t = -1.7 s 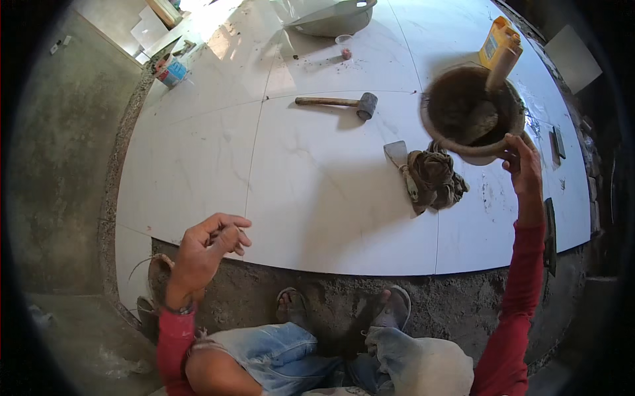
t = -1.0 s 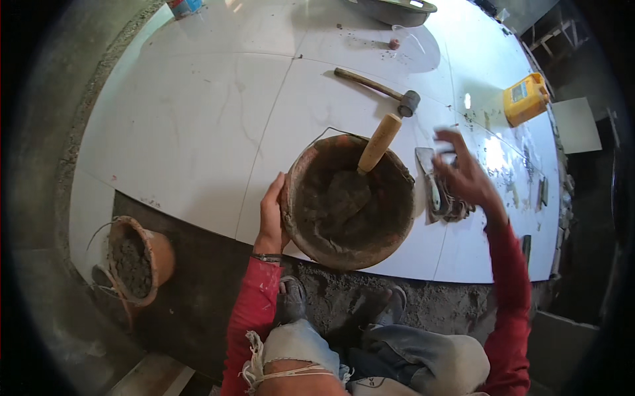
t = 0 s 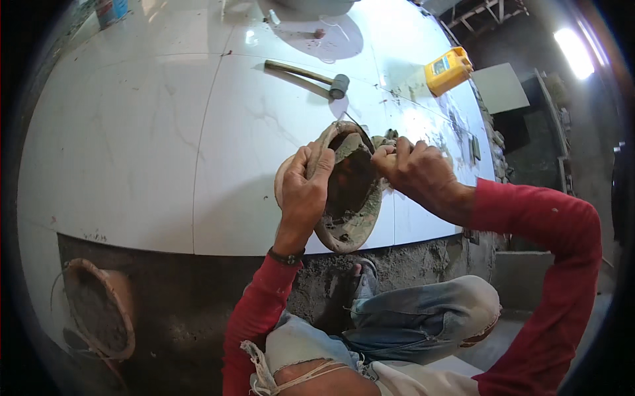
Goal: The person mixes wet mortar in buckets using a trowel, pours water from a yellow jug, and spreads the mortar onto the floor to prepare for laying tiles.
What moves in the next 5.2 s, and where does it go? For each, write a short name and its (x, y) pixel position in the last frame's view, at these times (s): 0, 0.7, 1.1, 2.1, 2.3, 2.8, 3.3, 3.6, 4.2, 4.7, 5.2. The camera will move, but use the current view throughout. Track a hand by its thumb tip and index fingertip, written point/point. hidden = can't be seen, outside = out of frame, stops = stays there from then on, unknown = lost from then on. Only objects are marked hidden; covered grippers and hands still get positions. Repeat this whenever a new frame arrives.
brown mortar-stained mixing bucket: (331, 186) (357, 208) (349, 188) (356, 184) (354, 185) (359, 184) (362, 189) (364, 186) (371, 204) (364, 182) (374, 184)
wooden-handled trowel: (365, 152) (373, 275) (363, 238) (361, 198) (369, 236) (362, 202) (366, 206) (354, 188) (373, 256) (353, 237) (364, 229)
left hand: (322, 152)/(325, 164) (340, 199)/(333, 208) (304, 179)/(300, 199) (328, 176)/(320, 194) (315, 177)/(311, 194) (325, 167)/(315, 186) (333, 171)/(323, 186) (335, 168)/(320, 185) (349, 203)/(345, 210) (316, 180)/(314, 196) (346, 186)/(340, 201)
right hand: (407, 164)/(401, 155) (379, 277)/(390, 281) (391, 230)/(396, 228) (380, 212)/(379, 203) (386, 218)/(388, 234) (408, 212)/(406, 200) (407, 215)/(402, 203) (386, 216)/(381, 202) (383, 240)/(398, 255) (379, 214)/(379, 238) (378, 226)/(379, 228)

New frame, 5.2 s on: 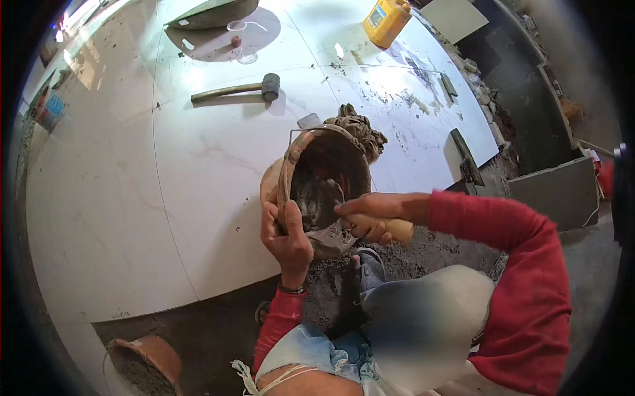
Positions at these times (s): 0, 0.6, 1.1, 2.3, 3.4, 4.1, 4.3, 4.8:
brown mortar-stained mixing bucket: (317, 188) (310, 189) (330, 192) (340, 216) (303, 191) (273, 166) stops
wooden-handled trowel: (347, 220) (350, 198) (353, 202) (370, 250) (339, 192) (317, 166) stops
left hand: (286, 204)/(288, 219) (261, 198)/(263, 216) (291, 196)/(284, 214) (284, 214)/(286, 224) (246, 190)/(257, 194) (196, 317)/(200, 307) (188, 377)/(190, 371) outside/(207, 395)
right hand: (348, 222)/(351, 223) (379, 197)/(385, 194) (374, 216)/(376, 213) (354, 247)/(371, 261) (356, 212)/(358, 202) (435, 150)/(426, 142) (420, 143)/(413, 127) (413, 104)/(405, 91)

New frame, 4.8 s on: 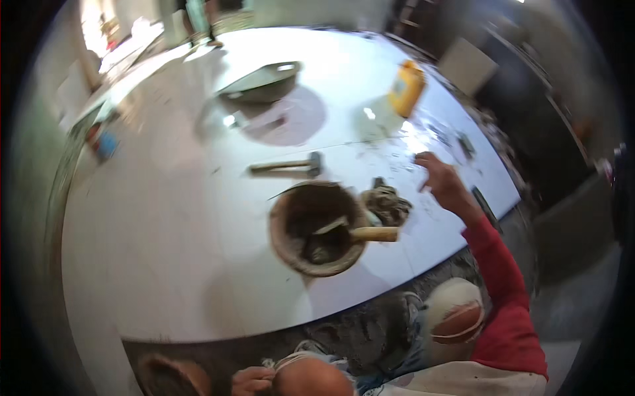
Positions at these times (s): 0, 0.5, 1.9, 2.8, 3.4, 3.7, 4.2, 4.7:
yellow plastic jug: (406, 89) (406, 89) (407, 101) (436, 145) (197, 373) (199, 354) (200, 353) (195, 378)
left hand: outside/(264, 386) (432, 209)/(422, 198) (390, 194)/(383, 180) (447, 201)/(378, 181) (220, 363)/(197, 354) (226, 351)/(219, 337) (226, 347)/(222, 327) (216, 368)/(206, 353)
right hand: (427, 178)/(421, 168) (451, 180)/(449, 187) (411, 73)/(413, 73) (488, 75)/(476, 50) unknown

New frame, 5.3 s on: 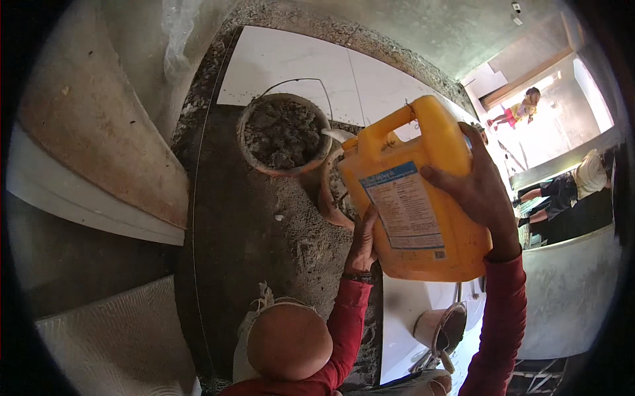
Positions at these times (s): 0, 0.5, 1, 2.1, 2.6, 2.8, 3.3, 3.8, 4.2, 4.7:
wooden-handled trowel: (444, 356) (444, 356) (444, 356) (444, 356) (444, 356) (444, 356) (444, 356) (444, 356) (449, 343) (490, 346)
yellow plastic jug: (415, 194) (404, 175) (403, 176) (448, 390) outside outside outside stops
left hand: (375, 207)/(385, 196) (359, 192)/(379, 183) (353, 194)/(374, 183) (444, 384)/(470, 357) outside outside (424, 383)/(425, 381) (431, 373)/(423, 377) (422, 367)/(413, 351) (298, 184)/(297, 194)
right hand: (428, 171)/(456, 129) (392, 140)/(419, 96) (397, 145)/(426, 105) outside outside outside outside (437, 354)/(438, 353) (441, 353)/(450, 347) (474, 349)/(476, 343)

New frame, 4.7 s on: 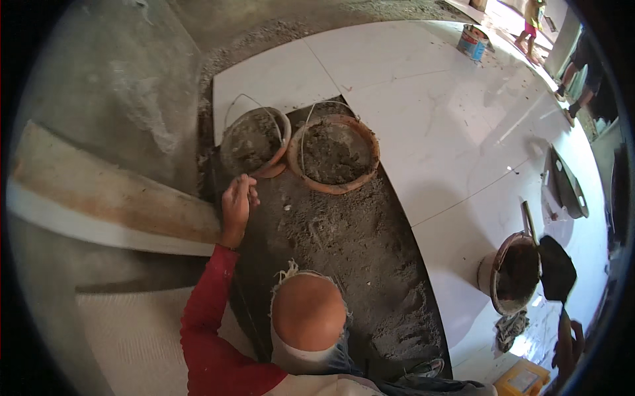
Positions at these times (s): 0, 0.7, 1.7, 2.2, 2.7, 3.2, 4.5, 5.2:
wooden-handled trowel: (560, 289) (324, 147) (324, 139) (334, 121) (327, 116) (330, 125) (231, 236) (235, 222)
mortar-coated orange bucket with wire handle: (255, 144) (255, 144) (259, 145) (250, 147) (245, 219) (239, 229) (256, 249) (255, 246)
left hand: (246, 177)/(257, 184) (295, 137)/(293, 133) (249, 98)/(239, 93) (234, 141)/(219, 143) (230, 216)/(217, 223) (206, 223)/(201, 230) (218, 234)/(226, 243) (215, 229)/(229, 234)
right hand: (538, 297)/(542, 286) (331, 156)/(337, 154) (327, 146)/(334, 138) (337, 123)/(348, 121) (342, 97)/(348, 97) (347, 98)/(348, 103) (225, 233)/(233, 232) (235, 228)/(234, 220)

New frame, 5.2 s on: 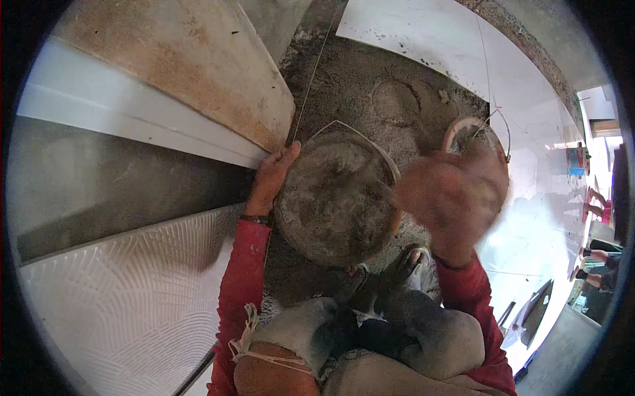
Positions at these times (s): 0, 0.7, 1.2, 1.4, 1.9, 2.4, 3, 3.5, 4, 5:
wooden-handled trowel: (392, 203) (380, 208) (380, 208) (380, 208) (380, 208) (380, 208) (380, 208) (380, 208) (412, 206) (508, 197)
orange bucket with wire handle: (473, 147) (473, 147) (490, 182) (506, 214) (434, 216) (452, 155) (426, 68) (425, 80) (529, 88) (587, 175)
mortar-coated orange bucket with wire handle: (336, 198) (361, 197) (361, 197) (361, 197) (361, 197) (361, 197) (361, 197) (361, 197) (361, 197) (347, 200)
left hand: (298, 145)/(302, 153) (284, 147)/(277, 144) (414, 233)/(427, 246) (413, 214)/(433, 211) (406, 219)/(424, 206) (446, 187)/(415, 181) (438, 48)/(382, 40) (435, 73)/(384, 71) (581, 124)/(546, 69) (294, 236)/(285, 209)
right hand: (393, 215)/(394, 201) (507, 128)/(489, 120) (538, 181)/(535, 191) (576, 234)/(567, 245) (493, 200)/(501, 196) (476, 115)/(483, 131) (452, 68)/(453, 69) (433, 63)/(432, 76) (559, 114)/(556, 109) (465, 185)/(442, 176)

